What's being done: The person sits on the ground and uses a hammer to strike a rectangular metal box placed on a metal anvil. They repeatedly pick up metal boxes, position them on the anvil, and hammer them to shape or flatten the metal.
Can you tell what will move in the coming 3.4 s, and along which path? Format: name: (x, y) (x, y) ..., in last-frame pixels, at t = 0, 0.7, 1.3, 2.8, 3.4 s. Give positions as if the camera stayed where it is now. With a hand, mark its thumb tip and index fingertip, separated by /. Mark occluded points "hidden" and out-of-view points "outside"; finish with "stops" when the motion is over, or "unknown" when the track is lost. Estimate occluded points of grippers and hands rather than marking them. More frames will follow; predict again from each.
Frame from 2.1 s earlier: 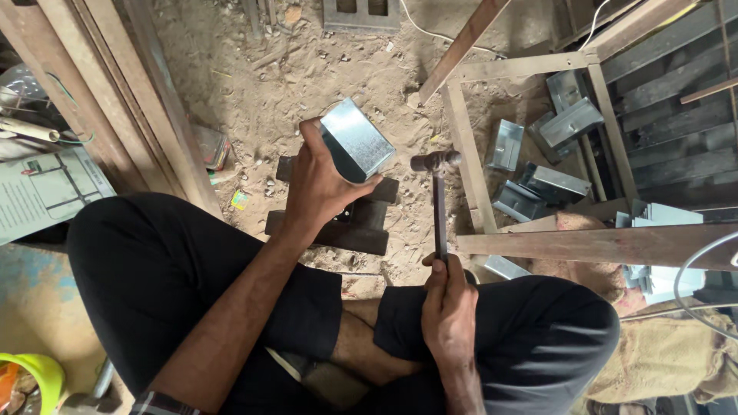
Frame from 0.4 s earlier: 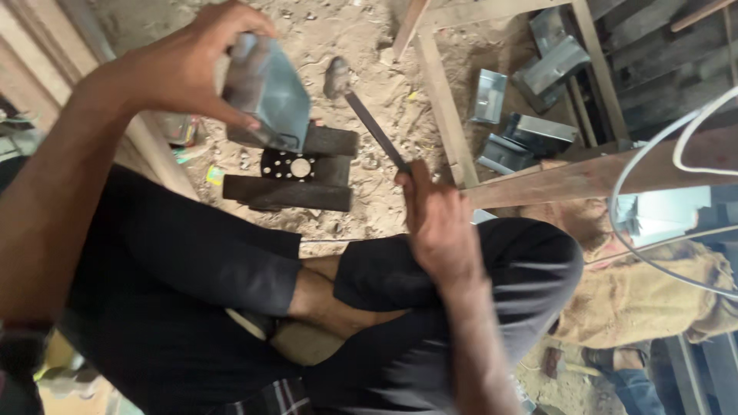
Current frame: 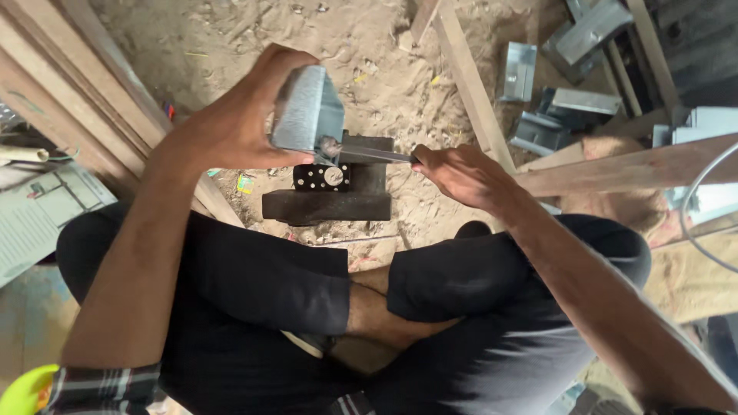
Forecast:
rectangular galvanized metal box: (309, 113) (319, 128) (311, 121) (313, 136) (309, 145)
ball-peen hammer: (371, 153) (365, 150) (359, 140) (356, 165) (361, 165)
left hand: (310, 164)/(317, 68) (314, 174)/(334, 83) (294, 164)/(316, 73) (291, 183)/(329, 97) (287, 189)/(329, 108)
right hand: (418, 170)/(429, 163) (409, 172)/(415, 166) (407, 165)/(417, 158) (400, 177)/(401, 174) (405, 161)/(405, 178)

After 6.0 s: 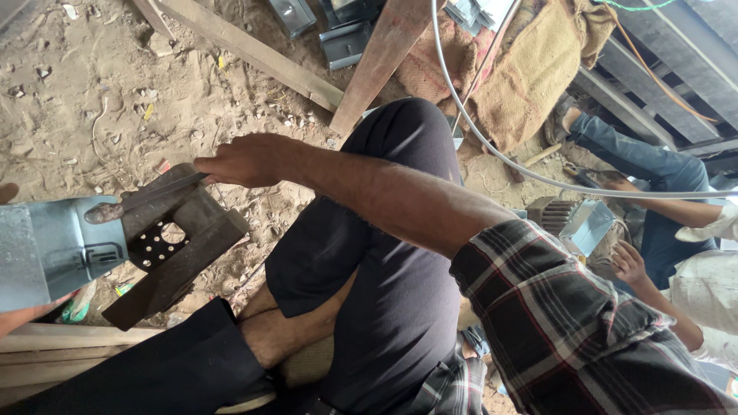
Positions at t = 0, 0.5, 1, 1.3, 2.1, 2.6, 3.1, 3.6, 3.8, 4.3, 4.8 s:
rectangular galvanized metal box: hidden hidden (57, 251) (64, 251) (36, 246) stops
right hand: (208, 185)/(208, 173) (208, 185)/(210, 174) (207, 185)/(204, 171) (203, 183)/(188, 161) (205, 184)/(210, 172) (205, 184)/(214, 173) (207, 184)/(212, 170) (205, 185)/(209, 174) (206, 185)/(212, 174) (206, 186)/(214, 174) (207, 185)/(220, 175)

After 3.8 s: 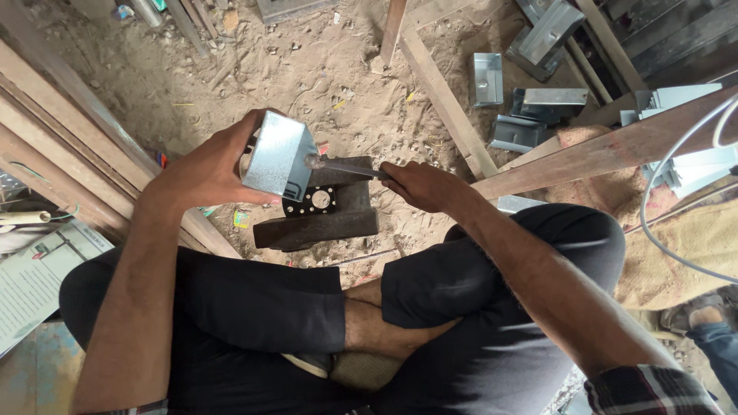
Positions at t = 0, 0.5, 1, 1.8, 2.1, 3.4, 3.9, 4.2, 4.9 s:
ball-peen hammer: (349, 168) (348, 168) (349, 168) (350, 169) (349, 167) (350, 167) (351, 183) stops
right hand: (382, 183)/(386, 176) (381, 183)/(388, 177) (381, 183)/(390, 181) (382, 182)/(388, 179) (383, 182)/(389, 176) (383, 182)/(388, 176) (376, 207)/(383, 203) (380, 203)/(388, 203) (378, 211)/(384, 207)

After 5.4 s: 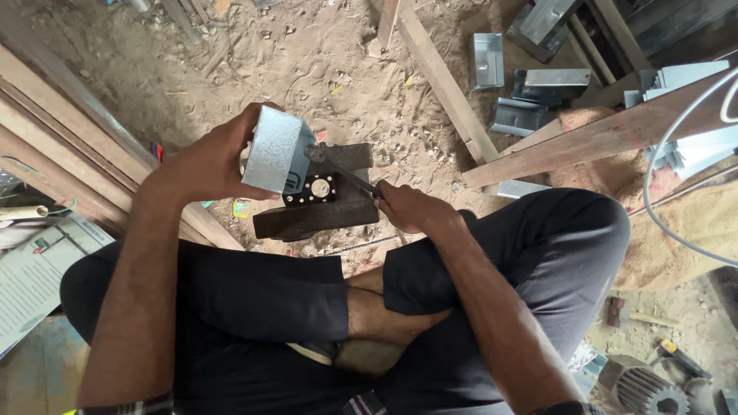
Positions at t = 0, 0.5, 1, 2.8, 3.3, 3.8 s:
rectangular galvanized metal box: (278, 151) (277, 151) (278, 149) hidden hidden (243, 109)
ball-peen hammer: (352, 176) (351, 176) (353, 178) hidden (338, 185) (345, 199)
left hand: (276, 199)/(277, 124) (276, 198)/(275, 113) (272, 198)/(266, 100) unknown
right hand: (377, 201)/(385, 199) (376, 201)/(385, 200) (376, 201)/(385, 198) (349, 201)/(350, 189) (350, 213)/(349, 184) (373, 210)/(363, 191)

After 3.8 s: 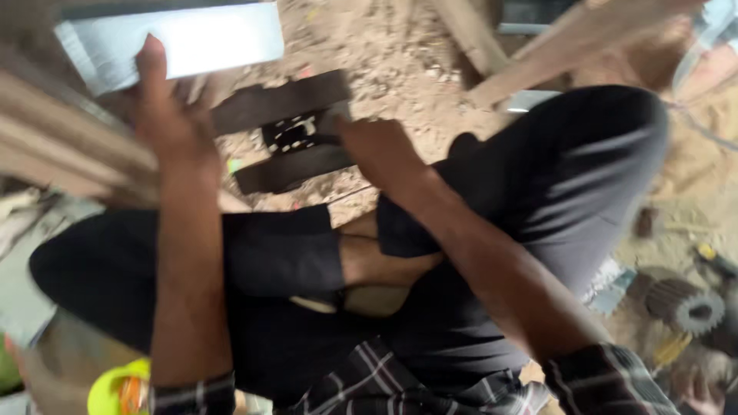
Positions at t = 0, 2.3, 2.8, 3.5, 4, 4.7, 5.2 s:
rectangular galvanized metal box: (173, 44) (496, 276) hidden hidden hidden hidden hidden
ball-peen hammer: (325, 138) hidden (347, 142) stops
left hand: (146, 55)/(135, 46) (300, 173)/(298, 133) (286, 182)/(285, 141) (282, 181)/(277, 143) (302, 176)/(302, 135) (298, 183)/(306, 136) (296, 177)/(294, 136)
right hand: (357, 146)/(343, 126) (495, 280)/(495, 287) outside (731, 267)/(711, 253) (382, 245)/(389, 231) (324, 204)/(311, 182) (329, 214)/(320, 187)

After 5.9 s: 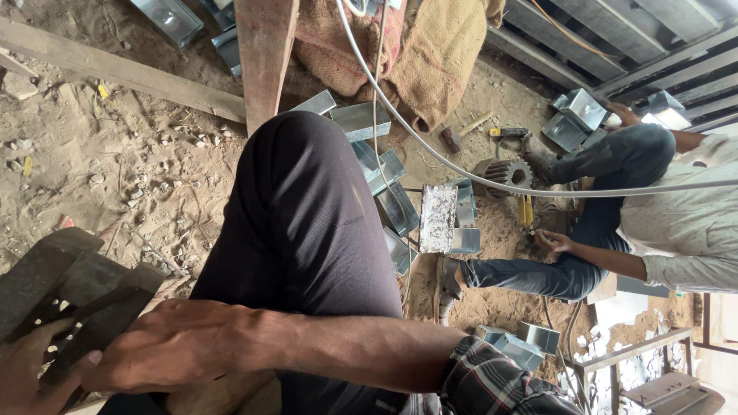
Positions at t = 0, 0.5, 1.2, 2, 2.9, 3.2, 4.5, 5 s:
left hand: (109, 346)/(83, 309) (103, 348)/(72, 309) (101, 350)/(66, 310) (99, 351)/(62, 310) (105, 349)/(66, 313) (113, 341)/(79, 306) (104, 338)/(72, 291) (109, 341)/(89, 299)
right hand: (111, 378)/(107, 367) (119, 369)/(112, 369) (120, 362)/(118, 366) (130, 356)/(128, 357) (168, 361)/(143, 345) (186, 356)/(171, 336) (125, 318)/(115, 300) (134, 331)/(101, 299)

